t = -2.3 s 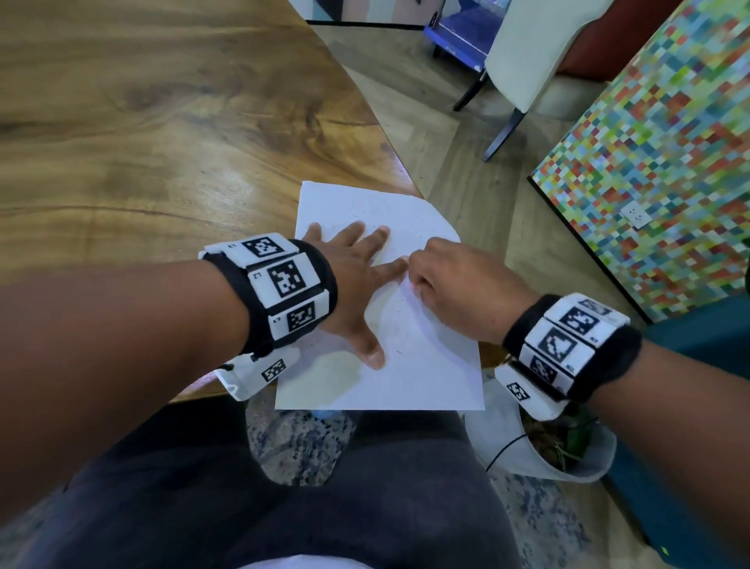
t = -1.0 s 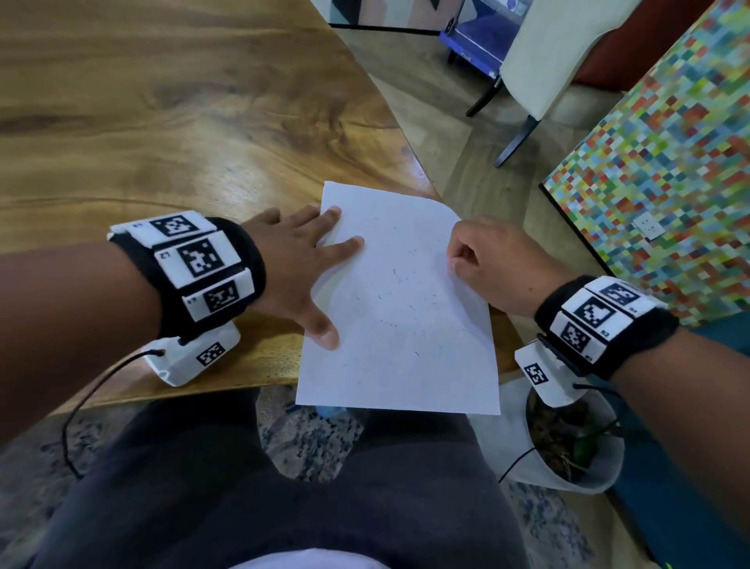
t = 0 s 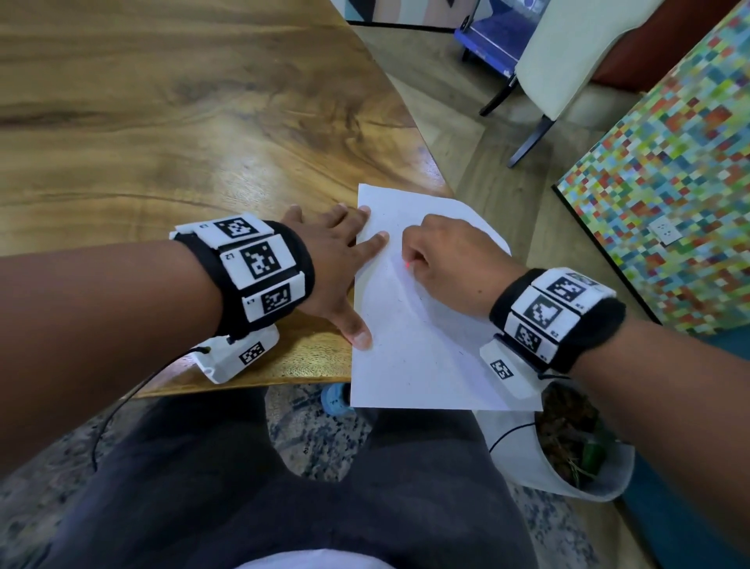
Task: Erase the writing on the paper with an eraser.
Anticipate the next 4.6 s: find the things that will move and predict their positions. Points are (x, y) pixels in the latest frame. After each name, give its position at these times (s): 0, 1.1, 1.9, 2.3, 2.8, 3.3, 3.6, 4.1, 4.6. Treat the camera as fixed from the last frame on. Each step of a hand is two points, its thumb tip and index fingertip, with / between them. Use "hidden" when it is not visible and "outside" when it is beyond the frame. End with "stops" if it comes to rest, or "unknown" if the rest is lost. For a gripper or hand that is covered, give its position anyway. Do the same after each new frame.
white paper sheet: (422, 311) (434, 254) (411, 342) (437, 289) (435, 285) (426, 305) (437, 351) (443, 345) (445, 350)
small red eraser: (409, 266) hidden hidden hidden hidden (429, 257) (415, 310) hidden hidden
left hand: (371, 344)/(382, 229) (369, 343)/(394, 237) (361, 358)/(405, 255) (363, 361)/(411, 258) (363, 359)/(408, 259) (379, 314)/(383, 226) (373, 332)/(380, 225) stops
right hand: (417, 259)/(412, 265) (396, 311)/(397, 319) (410, 297)/(411, 303) (406, 363)/(410, 366) (408, 355)/(410, 359) (437, 256)/(434, 260) (425, 304)/(422, 311) (410, 257)/(411, 261) (391, 248)/(384, 240)

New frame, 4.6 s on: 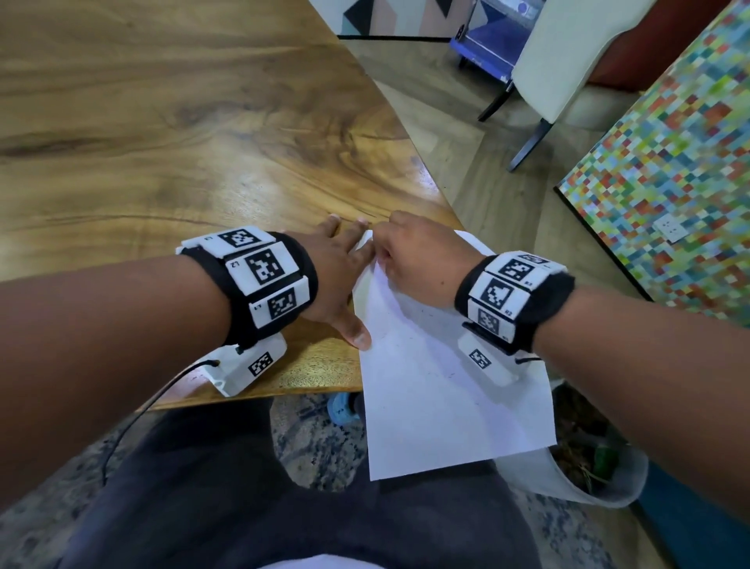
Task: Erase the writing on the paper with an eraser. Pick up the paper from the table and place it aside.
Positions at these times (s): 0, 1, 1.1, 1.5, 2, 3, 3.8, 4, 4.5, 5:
white paper sheet: (439, 358) (441, 356) (441, 355) (442, 356) (437, 371) (393, 333) (421, 320) (421, 322) (438, 199) (447, 59)
small red eraser: hidden hidden hidden (429, 291) (406, 276) (358, 244) (207, 242) (165, 241) stops
left hand: (365, 346)/(373, 239) (368, 347)/(386, 245) (366, 347)/(387, 245) (367, 347)/(389, 246) (364, 346)/(387, 246) (368, 256)/(367, 229) (265, 236)/(249, 237) (359, 269)/(322, 275) (359, 190)/(343, 201) (329, 60)/(331, 67)
right hand: (384, 258)/(378, 250) (419, 266)/(420, 272) (427, 262)/(425, 267) (440, 283)/(441, 290) (416, 309)/(423, 316) (365, 242)/(375, 244) (484, 260)/(511, 277) (485, 267)/(494, 272) (529, 175)/(535, 168) (566, 65)/(588, 51)

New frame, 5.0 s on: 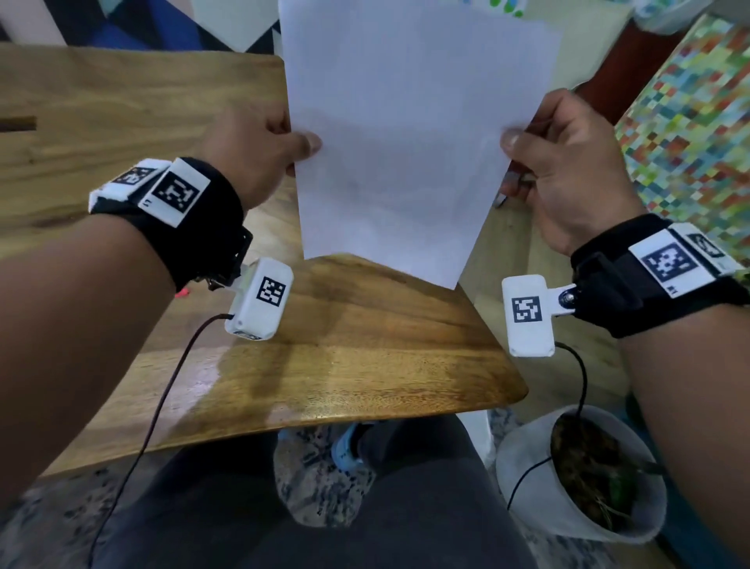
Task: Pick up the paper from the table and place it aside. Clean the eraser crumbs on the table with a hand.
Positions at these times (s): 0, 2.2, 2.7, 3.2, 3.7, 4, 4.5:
white paper sheet: (404, 138) (136, 307) (99, 255) stops
left hand: (315, 138)/(317, 143) (166, 262)/(150, 230) (342, 335)/(309, 286) (295, 226)/(275, 235) (319, 268)/(277, 249) (398, 295)/(371, 289) (389, 296)/(361, 286)
right hand: (503, 134)/(516, 124) (385, 242)/(359, 253) (436, 290)/(392, 308) (311, 297)/(280, 318) (381, 194)/(367, 192) (381, 236)/(370, 229) (386, 227)/(372, 220)

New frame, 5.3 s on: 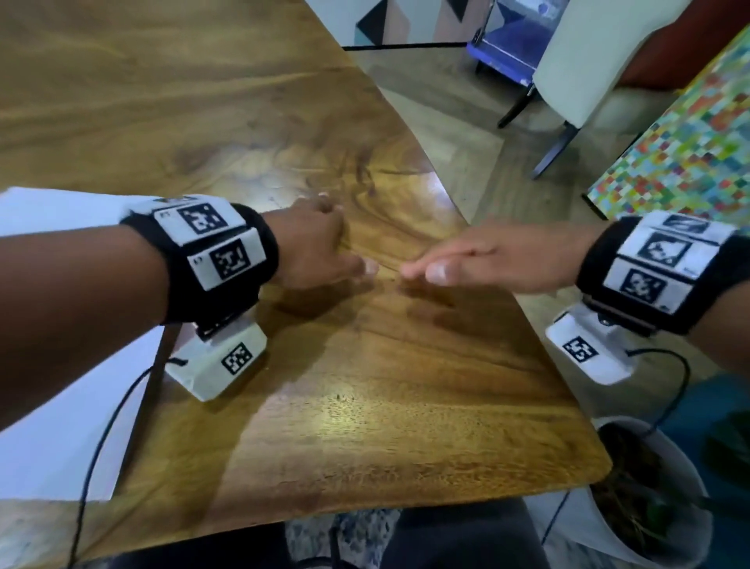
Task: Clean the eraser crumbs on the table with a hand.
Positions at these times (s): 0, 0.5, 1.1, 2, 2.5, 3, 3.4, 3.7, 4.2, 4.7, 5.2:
left hand: (377, 264)/(340, 232) (409, 319)/(395, 240) (398, 349)/(387, 270) (312, 463)/(256, 344) (422, 499)/(356, 359) (431, 479)/(377, 346) (438, 471)/(378, 335) (344, 405)/(275, 315) (333, 360)/(297, 312) (415, 382)/(371, 339) (449, 398)/(416, 297)
right hand: (426, 273)/(399, 268) (429, 307)/(408, 245) (433, 325)/(405, 260) (358, 545)/(317, 424) (442, 537)/(399, 414) (455, 518)/(412, 395) (447, 473)/(407, 366) (423, 472)/(377, 377) (390, 373)/(364, 348) (393, 303)/(360, 278) (452, 319)/(418, 281)

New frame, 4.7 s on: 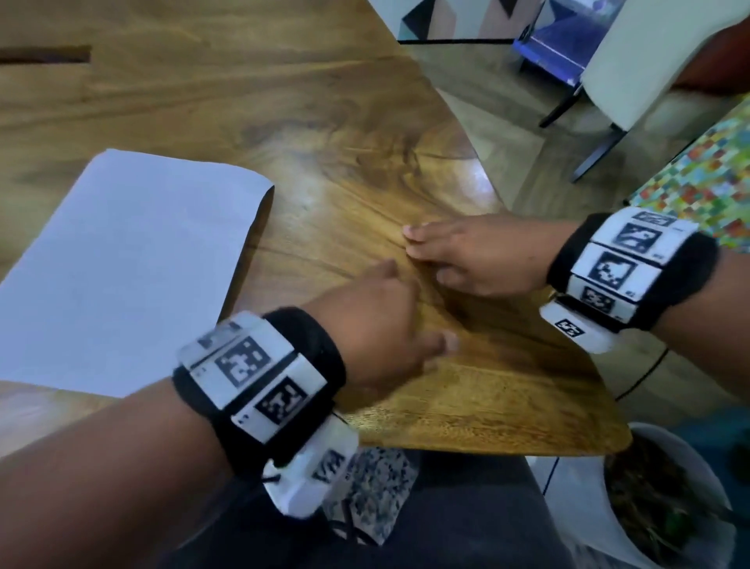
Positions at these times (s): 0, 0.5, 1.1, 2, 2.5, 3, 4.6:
white bin with plastic liner: hidden hidden (548, 468) (548, 468) (548, 468) (548, 468) (524, 391)
left hand: (450, 337)/(410, 301) (480, 356)/(453, 269) (481, 291)/(460, 244) (428, 322)/(393, 236) (423, 361)/(381, 263) (454, 411)/(386, 305) (590, 342)/(530, 275)
right hand: (433, 270)/(402, 247) (488, 289)/(456, 254) (498, 275)/(493, 227) (501, 402)/(529, 312) (464, 376)/(494, 289) (533, 445)/(512, 343) (570, 400)/(571, 413)

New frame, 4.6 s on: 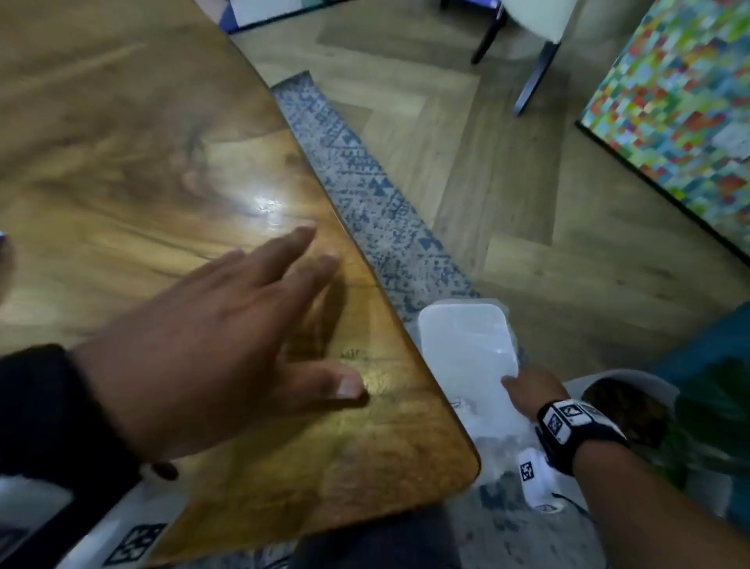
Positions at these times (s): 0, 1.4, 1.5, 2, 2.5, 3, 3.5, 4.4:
white bin with plastic liner: (471, 370) (473, 292) (473, 295) (474, 291) (475, 291) (470, 295) stops
left hand: (354, 368)/(320, 275) (304, 432)/(199, 323) (406, 463)/(306, 326) (203, 380)/(118, 293) (347, 379)/(269, 261) (395, 393)/(339, 272) (274, 287)/(206, 214) (247, 262)/(191, 215)
right hand: (506, 376)/(513, 389) (507, 277)/(525, 275) (505, 277)/(523, 276) (505, 270)/(524, 264) (504, 265)/(525, 256) (490, 272)/(511, 270) (494, 272)/(515, 276) (487, 273)/(509, 276)

